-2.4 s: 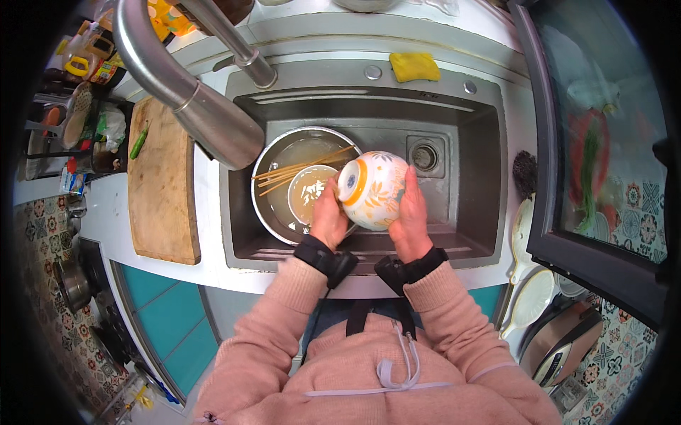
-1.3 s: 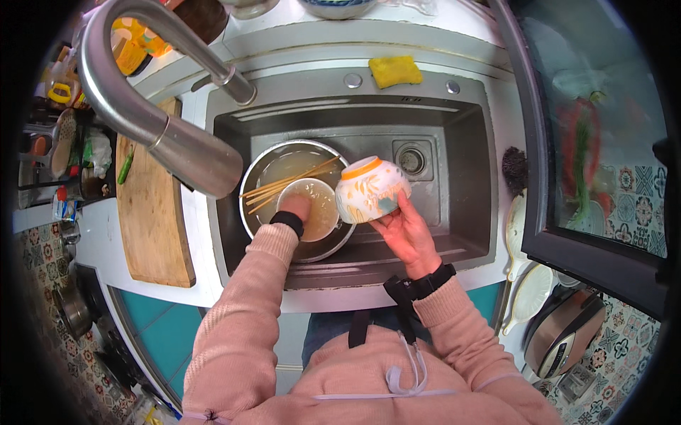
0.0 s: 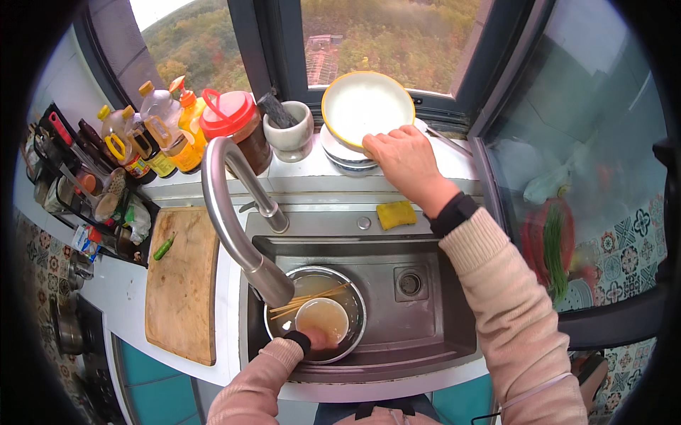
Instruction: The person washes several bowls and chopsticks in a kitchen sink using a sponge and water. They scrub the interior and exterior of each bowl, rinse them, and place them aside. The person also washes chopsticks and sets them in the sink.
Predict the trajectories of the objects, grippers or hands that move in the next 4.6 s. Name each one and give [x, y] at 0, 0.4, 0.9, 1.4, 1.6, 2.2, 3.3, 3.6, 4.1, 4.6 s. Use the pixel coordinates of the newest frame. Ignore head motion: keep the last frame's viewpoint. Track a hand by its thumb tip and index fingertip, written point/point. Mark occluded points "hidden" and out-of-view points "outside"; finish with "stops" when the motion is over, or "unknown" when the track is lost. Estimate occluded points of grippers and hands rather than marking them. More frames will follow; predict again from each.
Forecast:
orange leaf-patterned bowl with yellow rim: [368, 110] [356, 131] [362, 148] [362, 148] [362, 148] [362, 148] hidden hidden hidden hidden
plain white bowl: [321, 323] [322, 322] [326, 318] [336, 317] [348, 321] [359, 324] [364, 323] [358, 327] [358, 330] [360, 332]
small brown scrubbing sponge: hidden hidden hidden [351, 347] [350, 349] [358, 340] [342, 318] [373, 338] [357, 345] [355, 341]
left hand: [331, 348]/[321, 344] [325, 344]/[322, 346] [329, 351]/[324, 347] [345, 351]/[350, 342] [346, 351]/[353, 342] [359, 353]/[362, 343] [339, 335]/[345, 322] [371, 356]/[376, 343] [355, 361]/[360, 352] [367, 358]/[366, 343]
right hand: [376, 155]/[374, 154] [366, 151]/[361, 145] [346, 330]/[351, 323] [353, 320]/[353, 309] [368, 320]/[371, 298] [377, 321]/[378, 302] [381, 325]/[384, 301] [378, 325]/[378, 304] [378, 329]/[379, 306] [382, 329]/[380, 307]

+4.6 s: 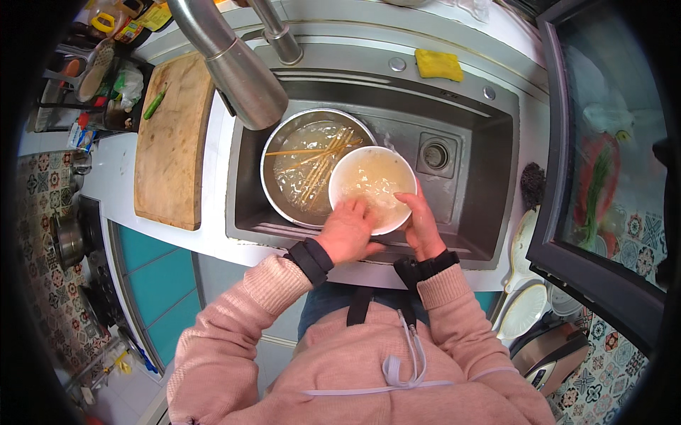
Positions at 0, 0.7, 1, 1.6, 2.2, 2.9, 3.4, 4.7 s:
plain white bowl: [372, 190] [368, 198] [370, 196] [365, 197] [375, 196] [379, 189] [380, 191] [388, 193]
small brown scrubbing sponge: [362, 206] [378, 185] [384, 217] [368, 172] [367, 218] [365, 192] [361, 193] [358, 201]
left hand: [373, 230]/[375, 212] [371, 191]/[373, 185] [372, 224]/[376, 216] [356, 188]/[362, 180] [353, 222]/[358, 212] [354, 199]/[357, 187] [346, 193]/[357, 182] [342, 208]/[358, 200]
right hand: [398, 196]/[399, 169] [400, 192]/[395, 174] [401, 186]/[398, 170] [394, 189]/[392, 172] [404, 190]/[406, 170] [410, 185]/[412, 165] [408, 185]/[408, 168] [412, 199]/[419, 172]

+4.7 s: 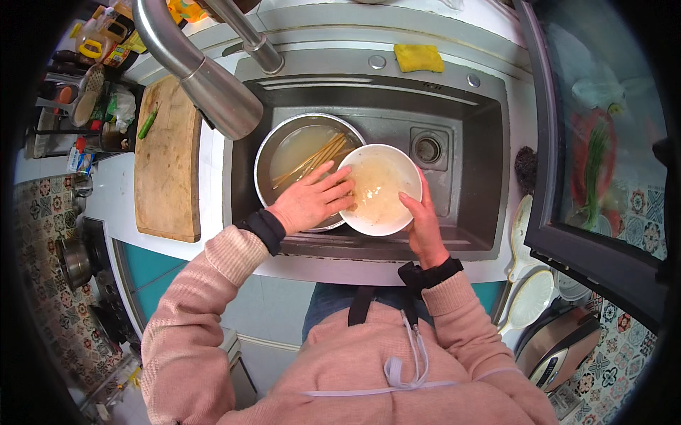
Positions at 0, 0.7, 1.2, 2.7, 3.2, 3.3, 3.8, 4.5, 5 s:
plain white bowl: [379, 190] [380, 197] [377, 197] [380, 191] [373, 196] [370, 197] [375, 199] [370, 206] [365, 201]
small brown scrubbing sponge: [350, 201] [353, 224] [371, 234] [405, 220] [363, 212] [382, 221] [383, 222] [395, 191] [388, 185]
left hand: [335, 210]/[349, 200] [338, 230]/[352, 219] [356, 243]/[373, 229] [398, 241]/[408, 216] [356, 228]/[367, 211] [382, 241]/[385, 222] [372, 237]/[384, 227] [382, 197]/[385, 189] [384, 188]/[386, 182]
right hand: [402, 194]/[409, 167] [408, 192]/[408, 169] [407, 191]/[401, 171] [407, 197]/[409, 172] [399, 202]/[404, 173] [395, 202]/[399, 174] [401, 196]/[404, 170] [402, 196]/[398, 177] [396, 191]/[394, 169]

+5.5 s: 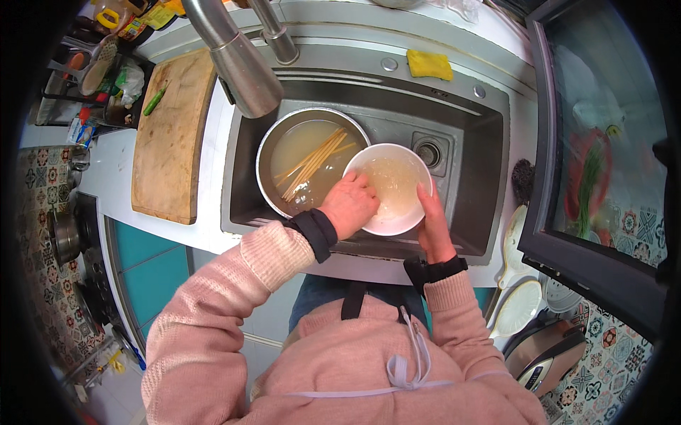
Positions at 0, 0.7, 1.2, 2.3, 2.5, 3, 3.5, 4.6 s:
plain white bowl: [387, 189] [386, 187] [378, 189] [361, 188] [357, 191] [355, 190] [353, 192] [363, 185]
small brown scrubbing sponge: [369, 191] [371, 186] [370, 194] [366, 174] stops
left hand: [367, 212]/[369, 208] [360, 207]/[364, 201] [343, 205]/[360, 195] [324, 195]/[326, 189] [318, 193]/[319, 187] [319, 189]/[320, 182] [318, 191]/[317, 183] [332, 188]/[330, 182]
right hand: [420, 184]/[414, 169] [415, 183]/[414, 164] [409, 187]/[409, 168] [382, 217]/[401, 168] [378, 221]/[398, 172] [375, 221]/[396, 172] [373, 222]/[393, 174] [376, 220]/[401, 176]

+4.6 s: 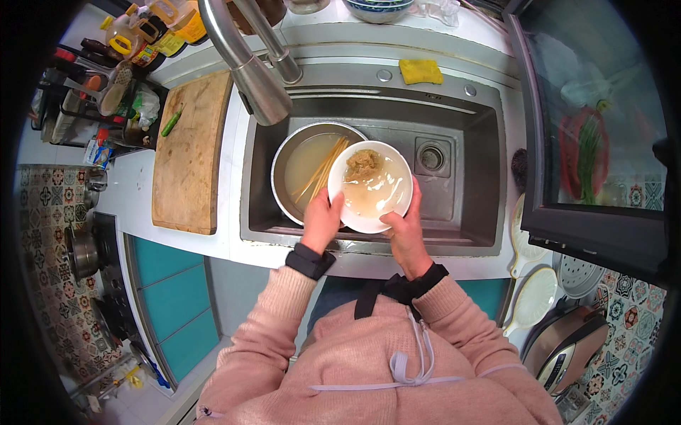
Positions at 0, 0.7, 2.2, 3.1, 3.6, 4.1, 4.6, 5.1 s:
plain white bowl: [370, 187] [364, 195] [371, 194] [368, 198] stops
left hand: [342, 192]/[340, 188] [324, 199]/[324, 189] [337, 203]/[336, 198] [339, 200]/[333, 198] [341, 199]/[332, 194] [338, 200]/[332, 197] [334, 199]/[328, 198] [342, 198]/[333, 192]

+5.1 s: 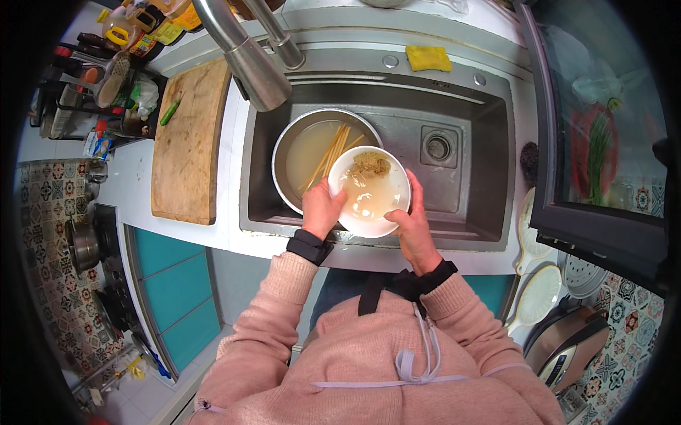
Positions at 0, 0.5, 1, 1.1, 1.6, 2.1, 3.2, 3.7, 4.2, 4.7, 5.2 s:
plain white bowl: [369, 191] [375, 189] [366, 191] [368, 192] [368, 195] [380, 178] [393, 174] [395, 183] [393, 186] [389, 184] [386, 190]
small brown scrubbing sponge: [369, 167] [369, 167] [361, 180] [370, 196] [387, 176] hidden hidden [389, 189] [375, 185] [400, 201] [377, 174]
left hand: [345, 188]/[336, 180] [343, 171]/[333, 170] [358, 200]/[362, 189] [367, 216]/[371, 206] [379, 189]/[383, 184] [403, 208]/[404, 202] [402, 221]/[416, 203] [375, 222]/[390, 212] [365, 218]/[380, 210] [399, 231]/[402, 219] [370, 200]/[373, 194]
right hand: [391, 214]/[404, 171] [396, 207]/[403, 169] [390, 198]/[397, 167] [390, 198]/[397, 168] [397, 186]/[396, 168] [408, 177]/[411, 161] [418, 180]/[424, 158] [418, 188]/[423, 164] [419, 191]/[420, 168] [412, 189]/[418, 165] [407, 192]/[412, 169]

